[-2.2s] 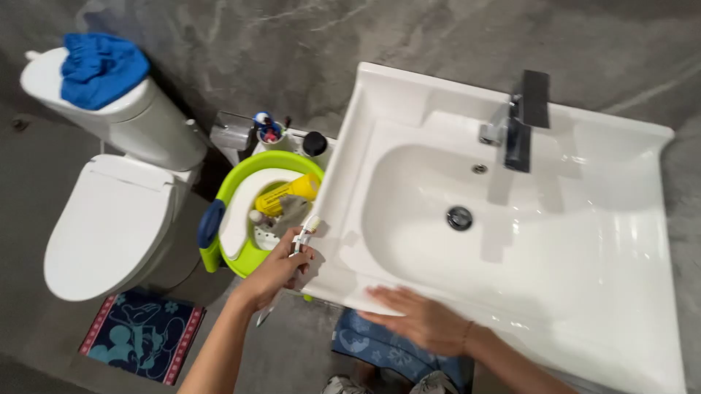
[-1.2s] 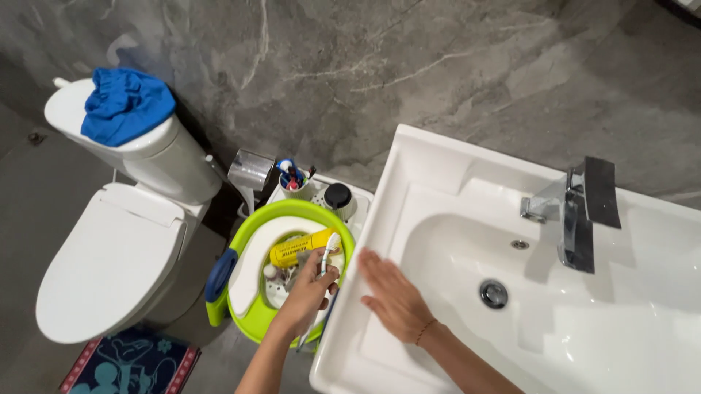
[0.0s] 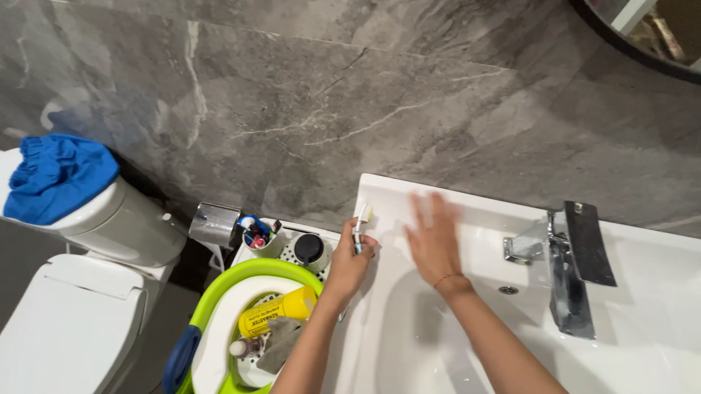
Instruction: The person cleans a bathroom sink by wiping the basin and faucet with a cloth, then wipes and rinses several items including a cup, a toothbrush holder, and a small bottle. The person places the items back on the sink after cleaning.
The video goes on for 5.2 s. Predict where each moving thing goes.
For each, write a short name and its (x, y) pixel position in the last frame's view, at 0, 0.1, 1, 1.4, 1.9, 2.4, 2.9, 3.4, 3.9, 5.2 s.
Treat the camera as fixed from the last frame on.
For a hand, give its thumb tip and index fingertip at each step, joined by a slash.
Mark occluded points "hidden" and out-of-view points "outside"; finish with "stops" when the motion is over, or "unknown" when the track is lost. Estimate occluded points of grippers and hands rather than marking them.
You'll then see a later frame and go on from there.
white and teal toothbrush: (355, 254) (366, 252) (387, 253) (407, 280) (478, 267) (489, 276) (492, 287) (479, 274) (482, 243) (599, 282)
left hand: (371, 247)/(366, 222) (382, 246)/(375, 220) (403, 248)/(400, 222) (427, 273)/(425, 249) (501, 259)/(498, 232) (512, 270)/(506, 241) (513, 281)/(511, 251) (499, 265)/(492, 236) (500, 231)/(495, 204) (625, 279)/(620, 256)
right hand: (405, 229)/(415, 195) (397, 245)/(415, 208) (451, 228)/(486, 203) (465, 336)/(458, 312) (590, 300)/(569, 248) (624, 284)/(604, 241) (604, 318)/(589, 281) (546, 282)/(551, 248) (559, 246)/(556, 208) (591, 304)/(610, 270)

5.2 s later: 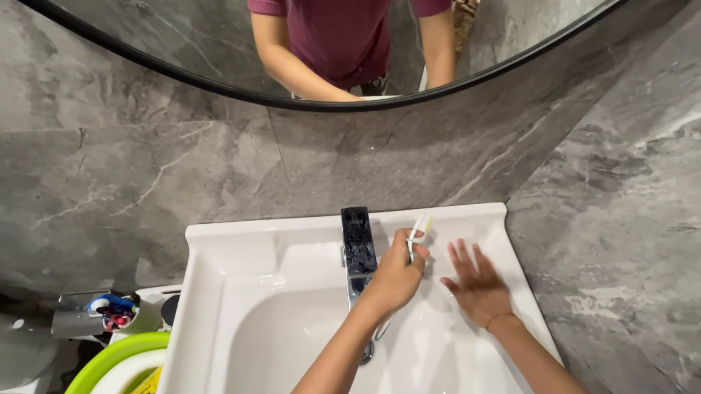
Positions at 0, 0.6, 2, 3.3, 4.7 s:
white and teal toothbrush: (406, 267) (410, 298) (328, 271) (353, 348) outside
left hand: (420, 259)/(420, 240) (424, 293)/(427, 269) (359, 268)/(332, 250) (366, 334)/(378, 311) (182, 380)/(173, 368)
right hand: (445, 283)/(453, 249) (457, 274)/(481, 241) (375, 307)/(369, 309) (388, 254)/(388, 269) (213, 389)/(215, 382)

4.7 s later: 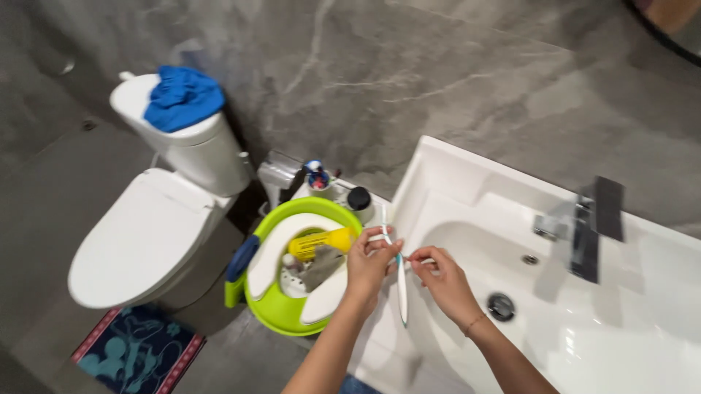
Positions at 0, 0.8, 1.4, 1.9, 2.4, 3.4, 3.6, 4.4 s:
white and teal toothbrush: (398, 263) (382, 256) (429, 250) (312, 228) (287, 281) stops
gray cleaning cloth: (322, 266) (322, 266) (322, 266) (322, 266) (328, 262) (316, 256) (308, 256) (316, 226)
left hand: (401, 243)/(390, 232) (399, 241)/(388, 216) (437, 234)/(426, 219) (329, 219)/(320, 207) (297, 287)/(293, 280) (296, 276)/(302, 276) (299, 277)/(304, 276) (318, 232)/(313, 211)
right hand: (415, 263)/(412, 259) (489, 227)/(482, 232) (453, 257)/(446, 250) (354, 238)/(351, 233) (354, 265)/(347, 269) (344, 261)/(339, 261) (340, 252)/(335, 250) (331, 207)/(324, 195)

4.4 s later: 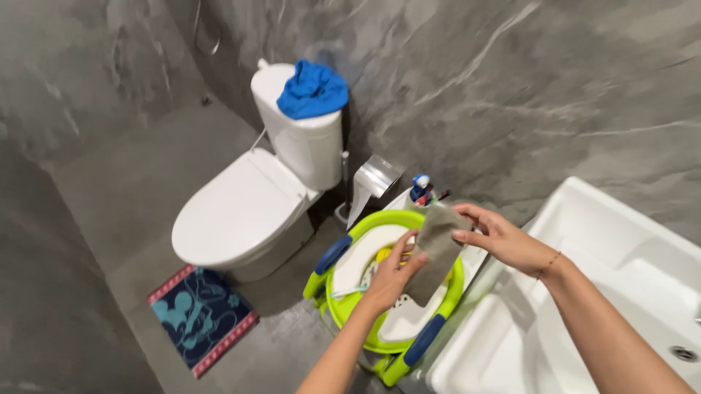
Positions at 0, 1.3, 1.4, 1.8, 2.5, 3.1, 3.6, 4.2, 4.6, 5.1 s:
gray cleaning cloth: (436, 252) outside outside outside outside outside outside outside outside outside
left hand: (424, 257)/(418, 233) (692, 385)/(669, 372) (692, 381)/(676, 373) (683, 381)/(692, 378) (693, 393)/outside outside outside outside outside outside
right hand: (455, 235)/(444, 220) outside outside outside outside outside outside outside outside outside

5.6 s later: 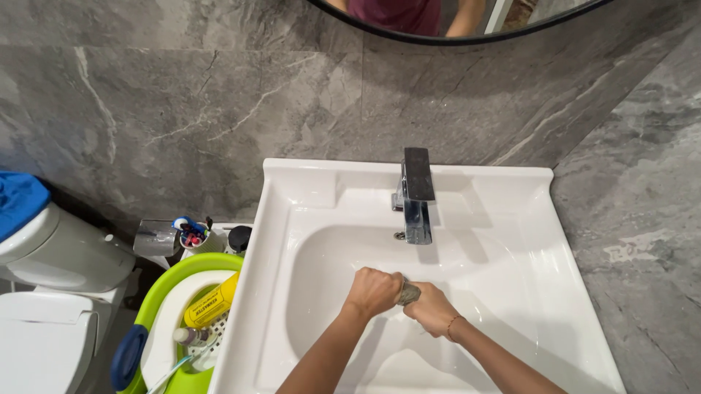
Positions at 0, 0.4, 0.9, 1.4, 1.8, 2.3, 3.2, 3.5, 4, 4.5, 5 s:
gray cleaning cloth: (406, 292) (412, 283) (409, 290) (404, 282) (403, 289) (392, 294) (349, 274) (350, 276) (355, 284) (354, 224) (311, 187)
left hand: (391, 286)/(387, 288) (402, 307)/(394, 308) (394, 282)/(391, 287) (388, 272)/(385, 274) (390, 275)/(383, 281) (380, 316)/(375, 284) (359, 278)/(335, 262) (326, 263)/(316, 256) (321, 263)/(311, 247) (309, 218)/(296, 200) (258, 214)/(257, 204)
right hand: (413, 309)/(405, 303) (413, 303)/(395, 273) (408, 303)/(408, 301) (387, 295)/(396, 296) (398, 304)/(400, 303) (393, 315)/(387, 276) (362, 258)/(350, 253) (362, 250)/(352, 247) (371, 253)/(359, 257) (357, 216)/(379, 198) (303, 213)/(300, 183)

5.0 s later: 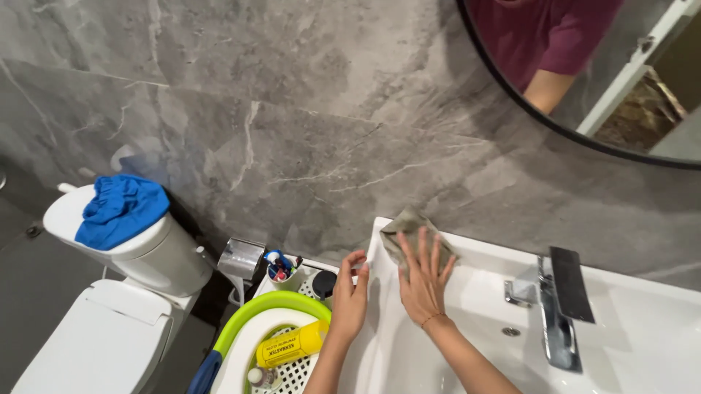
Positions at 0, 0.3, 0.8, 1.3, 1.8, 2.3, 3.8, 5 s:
gray cleaning cloth: (415, 243) (403, 266) (420, 236) (452, 255) (424, 268) (416, 268) (392, 280) outside
left hand: (365, 266)/(362, 252) (356, 265)/(353, 253) (361, 261)/(359, 251) (381, 265)/(381, 253) (364, 265)/(365, 257) (333, 273)/(339, 264) (299, 318)/(308, 307) outside/(270, 383)
right hand: (401, 268)/(404, 237) (378, 284)/(376, 250) (405, 264)/(399, 227) (443, 274)/(431, 243) (404, 284)/(395, 258) (430, 258)/(427, 234) (371, 289)/(367, 258) outside

